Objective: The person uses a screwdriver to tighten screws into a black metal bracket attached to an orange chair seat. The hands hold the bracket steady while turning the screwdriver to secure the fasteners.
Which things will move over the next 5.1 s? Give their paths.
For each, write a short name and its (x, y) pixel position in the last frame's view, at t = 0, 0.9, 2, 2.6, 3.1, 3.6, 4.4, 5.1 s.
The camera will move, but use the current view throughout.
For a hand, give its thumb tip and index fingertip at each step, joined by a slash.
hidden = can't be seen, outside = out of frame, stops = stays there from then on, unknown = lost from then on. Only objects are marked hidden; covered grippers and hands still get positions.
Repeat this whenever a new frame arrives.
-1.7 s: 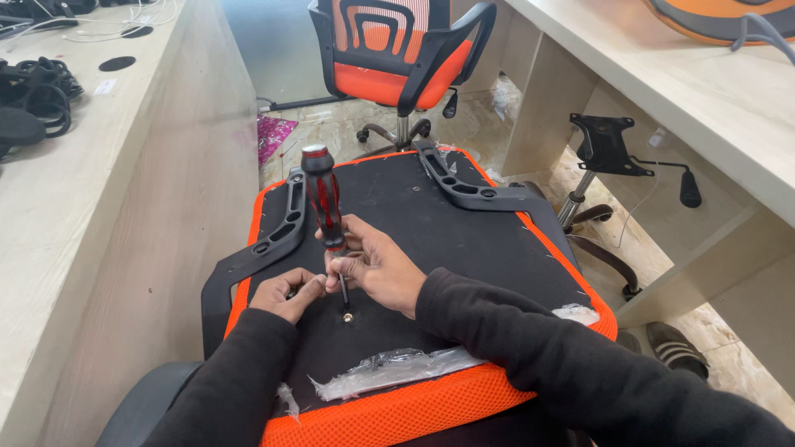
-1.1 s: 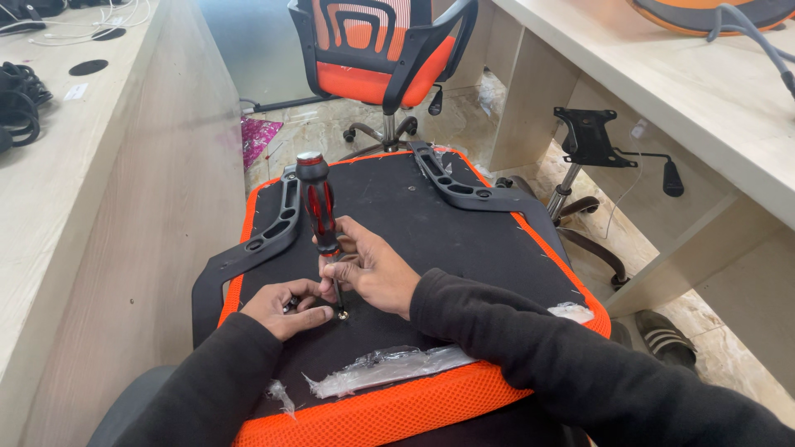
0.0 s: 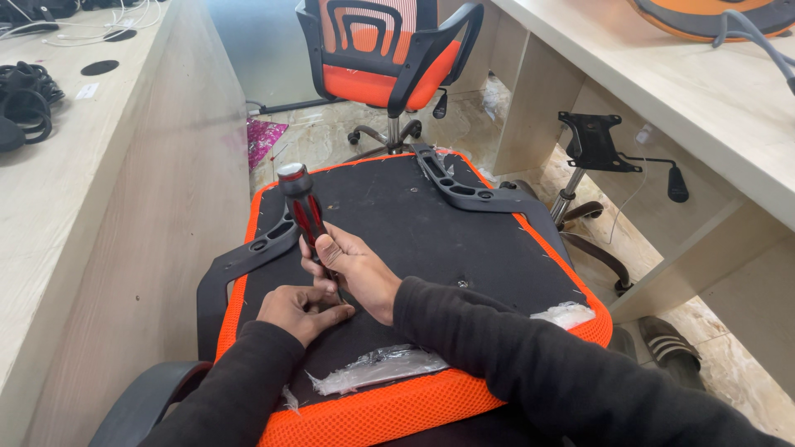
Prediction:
red and black screwdriver: (312, 228) (294, 235) (291, 236) (290, 235) (298, 230) (318, 223) (282, 238) (291, 228)
left hand: (349, 313)/(336, 310) (347, 314)/(318, 326) (347, 317)/(317, 332) (347, 317)/(313, 334) (350, 318)/(312, 332) (352, 317)/(314, 329) (353, 315)/(314, 326) (345, 311)/(330, 318)
right hand: (319, 231)/(310, 256) (311, 236)/(294, 258) (301, 263)/(296, 246) (299, 256)/(291, 257) (314, 247)/(301, 255) (315, 248)/(314, 239) (298, 264)/(295, 247) (304, 249)/(288, 253)

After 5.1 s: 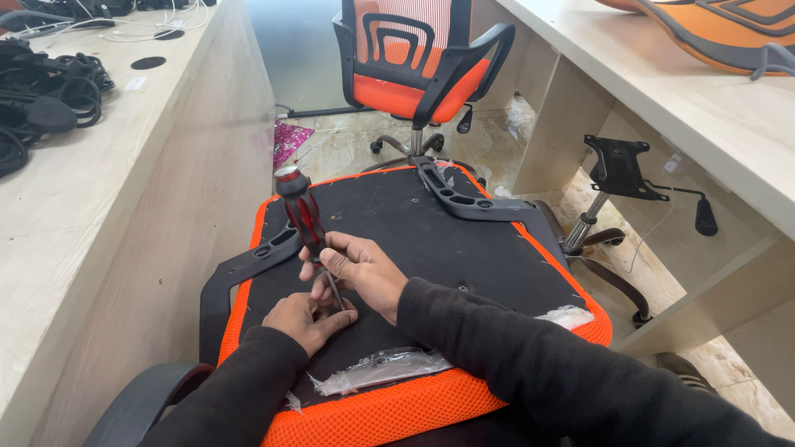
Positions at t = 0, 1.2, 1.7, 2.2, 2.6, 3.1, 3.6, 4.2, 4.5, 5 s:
left hand: (357, 317)/(341, 323) (360, 315)/(328, 328) (356, 313)/(347, 317) (361, 313)/(329, 328) (358, 314)/(349, 315) (358, 313)/(331, 326) (349, 305)/(341, 312) (351, 306)/(348, 308) stops
right hand: (321, 252)/(306, 255) (320, 256)/(315, 243) (320, 254)/(320, 241) (323, 247)/(313, 244) (325, 248)/(318, 240) (324, 247)/(311, 248) (320, 261)/(322, 244) (318, 246)/(308, 249) (317, 248)/(308, 248) (318, 261)/(318, 249)

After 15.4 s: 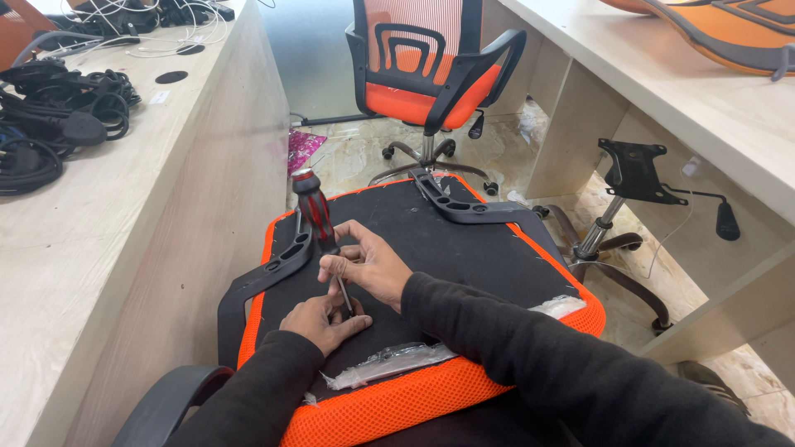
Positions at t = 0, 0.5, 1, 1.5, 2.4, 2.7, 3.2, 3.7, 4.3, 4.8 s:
left hand: (370, 322)/(355, 319) (370, 323)/(354, 320) (363, 310)/(349, 321) stops
right hand: (327, 260)/(326, 245) (326, 256)/(314, 252) (328, 257)/(324, 245) (328, 259)/(325, 235) (330, 282)/(332, 277) (331, 269)/(325, 272) (331, 274)/(333, 276) (330, 275)/(335, 266) (329, 281)/(331, 276) (330, 268)/(328, 243)

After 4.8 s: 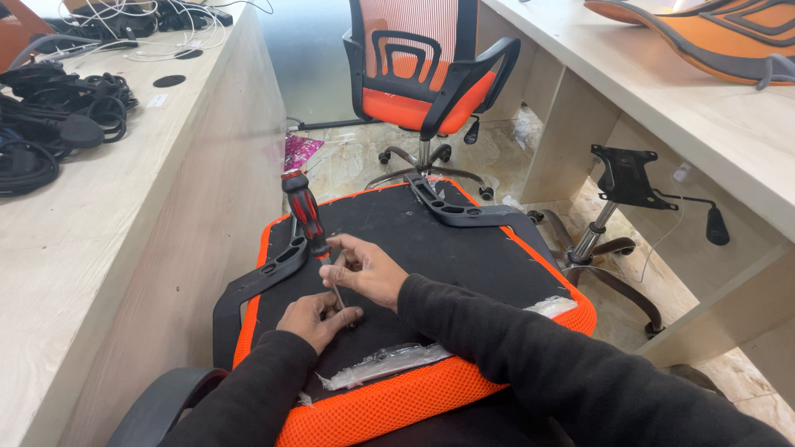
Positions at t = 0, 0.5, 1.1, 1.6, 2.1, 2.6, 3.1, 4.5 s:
left hand: (361, 313)/(346, 324) (360, 313)/(350, 319) (356, 303)/(356, 309) (356, 309)/(338, 322) (354, 304)/(351, 305) (359, 308)/(341, 316) (365, 316)/(347, 314) (368, 329)/(347, 325)
right hand: (327, 270)/(325, 245) (331, 250)/(321, 243) (330, 245)/(316, 248) (323, 260)/(322, 246) (321, 262)/(316, 249) (319, 257)/(310, 248) (320, 251)/(309, 254) (321, 252)/(312, 260)

